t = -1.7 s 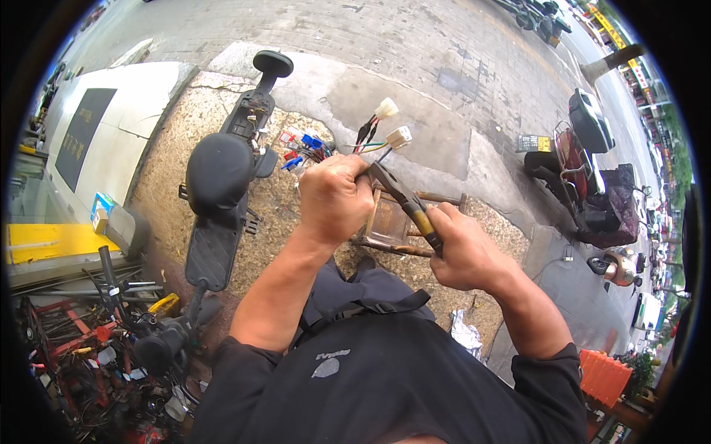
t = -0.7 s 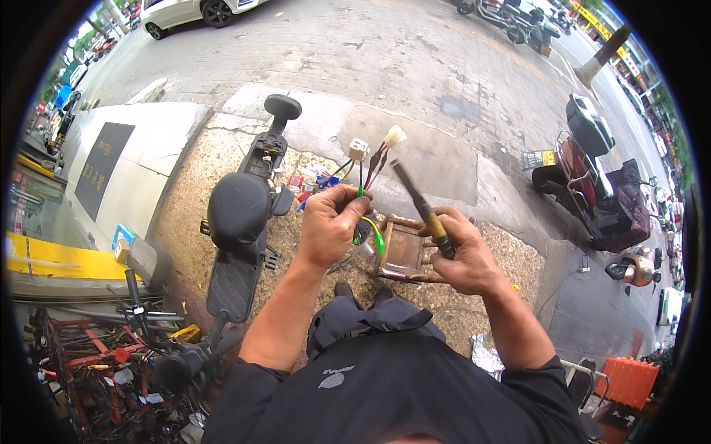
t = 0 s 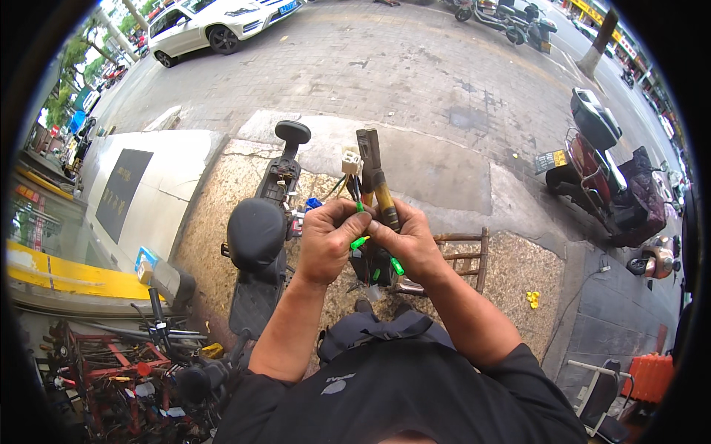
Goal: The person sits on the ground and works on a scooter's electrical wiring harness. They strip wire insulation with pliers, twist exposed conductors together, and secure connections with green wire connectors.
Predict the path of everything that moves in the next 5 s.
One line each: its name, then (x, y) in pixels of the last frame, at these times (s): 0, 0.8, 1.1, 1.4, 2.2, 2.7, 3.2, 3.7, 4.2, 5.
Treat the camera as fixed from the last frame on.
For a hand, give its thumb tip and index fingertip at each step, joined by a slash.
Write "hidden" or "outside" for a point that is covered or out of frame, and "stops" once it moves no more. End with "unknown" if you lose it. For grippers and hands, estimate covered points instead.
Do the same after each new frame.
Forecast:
yellow-handled pliers: (378, 180) (383, 183) (387, 185) (382, 187) (387, 191) (423, 184) (439, 189) (445, 197) (392, 230) (446, 254)
controller with multicolored wiring harness: (360, 216) (363, 222) (361, 223) (359, 226) (368, 224) (402, 220) (426, 220) (428, 230) (379, 256) (341, 254)
left hand: (364, 215)/(370, 213) (367, 219)/(370, 216) (367, 221)/(369, 220) (363, 221)/(364, 222) (365, 216)/(370, 216) (394, 217)/(404, 210) (418, 210)/(426, 208) (433, 251)/(432, 233) (395, 267)/(394, 257) (345, 259)/(348, 256)
right hand: (367, 224)/(362, 209) (370, 230)/(363, 218) (371, 232)/(370, 228) (367, 240)/(365, 232) (375, 233)/(372, 228) (409, 225)/(404, 220) (430, 225)/(424, 220) (436, 229)/(437, 232) (391, 257)/(395, 259) (437, 267)/(442, 267)

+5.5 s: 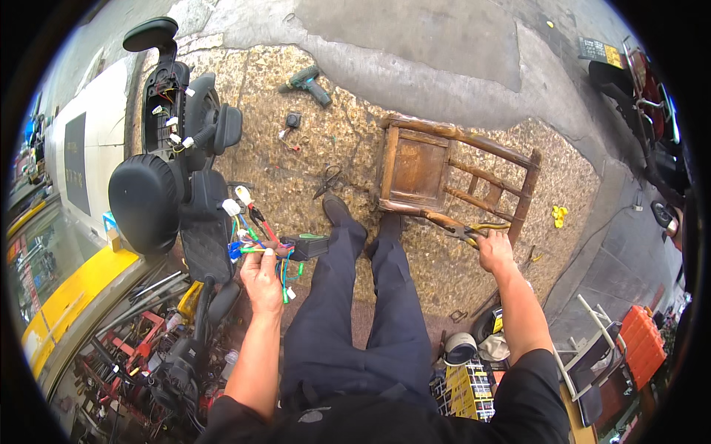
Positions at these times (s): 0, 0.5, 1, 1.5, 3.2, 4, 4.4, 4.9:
yellow-handled pliers: (464, 231) (478, 293) (472, 241) (401, 144) (378, 140) hidden hidden hidden
controller with multicolored wiring harness: (270, 244) (291, 234) (291, 219) (294, 190) (328, 102) (389, 105) stops
small wooden chair: (453, 178) (478, 233) (472, 230) (432, 215) hidden hidden hidden hidden
left hand: (268, 249)/(273, 244) (289, 242)/(295, 236) (300, 230)/(305, 224) (304, 197)/(309, 191) (349, 105)/(351, 106) (402, 118)/(402, 120) stops
right hand: (482, 248)/(478, 241) (481, 309)/(478, 304) (479, 263)/(476, 250) (403, 143)/(412, 150) (335, 105)/(335, 97) (411, 111)/(409, 109) (404, 111)/(410, 114) (412, 113)/(408, 111)

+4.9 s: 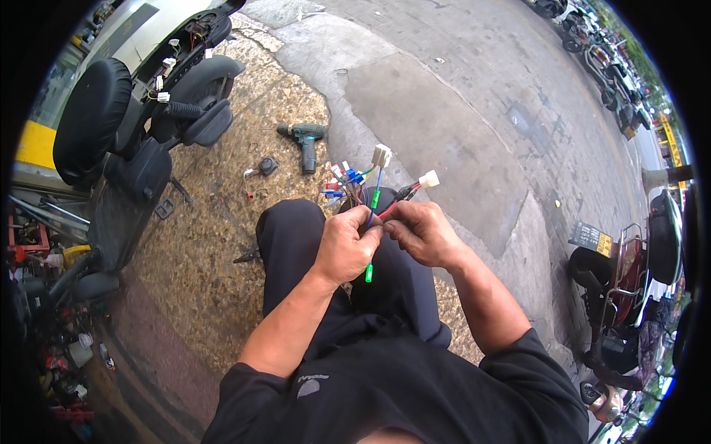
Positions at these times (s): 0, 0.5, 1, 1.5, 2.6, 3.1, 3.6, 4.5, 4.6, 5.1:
left hand: (379, 226)/(380, 229) (370, 220)/(362, 204) (380, 231)/(377, 220) (379, 236)/(375, 229) (405, 192)/(402, 170) (385, 204)/(379, 207) (387, 210)/(385, 212) (376, 208)/(379, 210) (375, 211)/(374, 212) (374, 203)/(372, 208)
right hand: (391, 224)/(388, 219) (396, 218)/(392, 218) (394, 220)/(394, 222) (385, 172)/(378, 168) (405, 179)/(409, 178) (400, 172)/(404, 182) (402, 208)/(400, 198) (406, 214)/(403, 220) (401, 217)/(404, 205) (406, 208)/(410, 193)

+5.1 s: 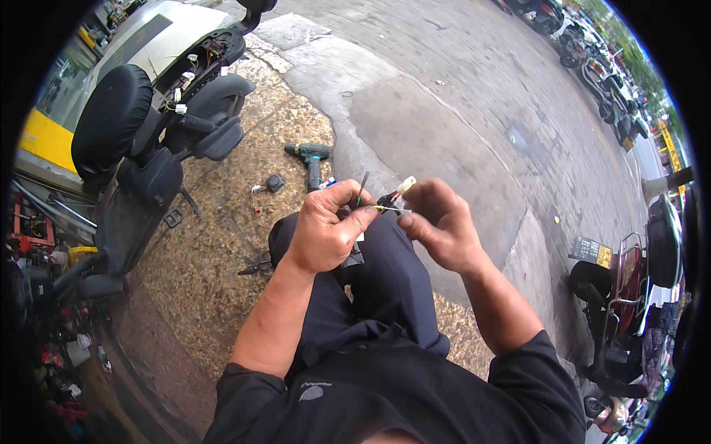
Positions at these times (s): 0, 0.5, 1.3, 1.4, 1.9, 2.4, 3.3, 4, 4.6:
controller with multicolored wiring harness: (369, 206) (363, 208) (347, 224) (346, 224) (359, 220) (364, 223) stops
left hand: (373, 211)/(371, 215) (367, 209)/(364, 211) (357, 188)/(362, 189) (352, 187)/(360, 187) (358, 226)/(362, 222) (366, 231)/(371, 227) (374, 235)/(379, 229) (367, 222)/(366, 216) (369, 235)/(364, 234)
right hand: (402, 215)/(406, 202) (403, 214)/(407, 203) (371, 190)/(364, 184) (373, 182)/(366, 184) (399, 200)/(392, 202) (393, 236)/(388, 230) (398, 238)/(392, 230) (394, 224)/(399, 221) (382, 238)/(380, 231)

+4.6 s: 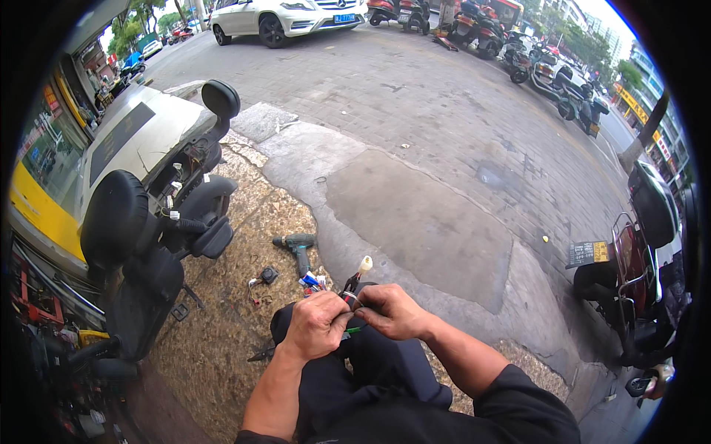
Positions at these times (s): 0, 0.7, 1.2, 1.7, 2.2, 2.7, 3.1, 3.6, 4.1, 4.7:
left hand: (348, 313)/(343, 314) (332, 303)/(319, 283) (341, 309)/(342, 305) (341, 312)/(344, 309) (340, 314)/(345, 309) (344, 319)/(350, 312) (346, 321)/(349, 315) (346, 322)/(351, 315) (350, 321)/(353, 316) (356, 321)/(357, 316)
right hand: (360, 314)/(358, 308) (372, 297)/(370, 292) (377, 302)/(370, 298) (376, 305)/(370, 303) (379, 307)/(371, 305) (379, 309)/(372, 308) (377, 310)/(373, 310) (375, 311)/(371, 312) (374, 314)/(376, 307) (380, 315)/(375, 311)

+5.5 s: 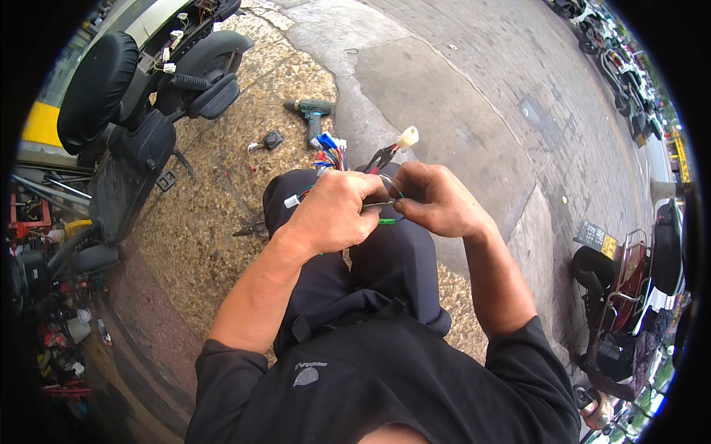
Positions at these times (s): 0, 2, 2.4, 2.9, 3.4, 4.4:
left hand: (374, 208)/(380, 201) (366, 195)/(370, 189) (368, 190)/(372, 190) (364, 189)/(368, 189) (367, 191)/(371, 189) (381, 197)/(381, 199)

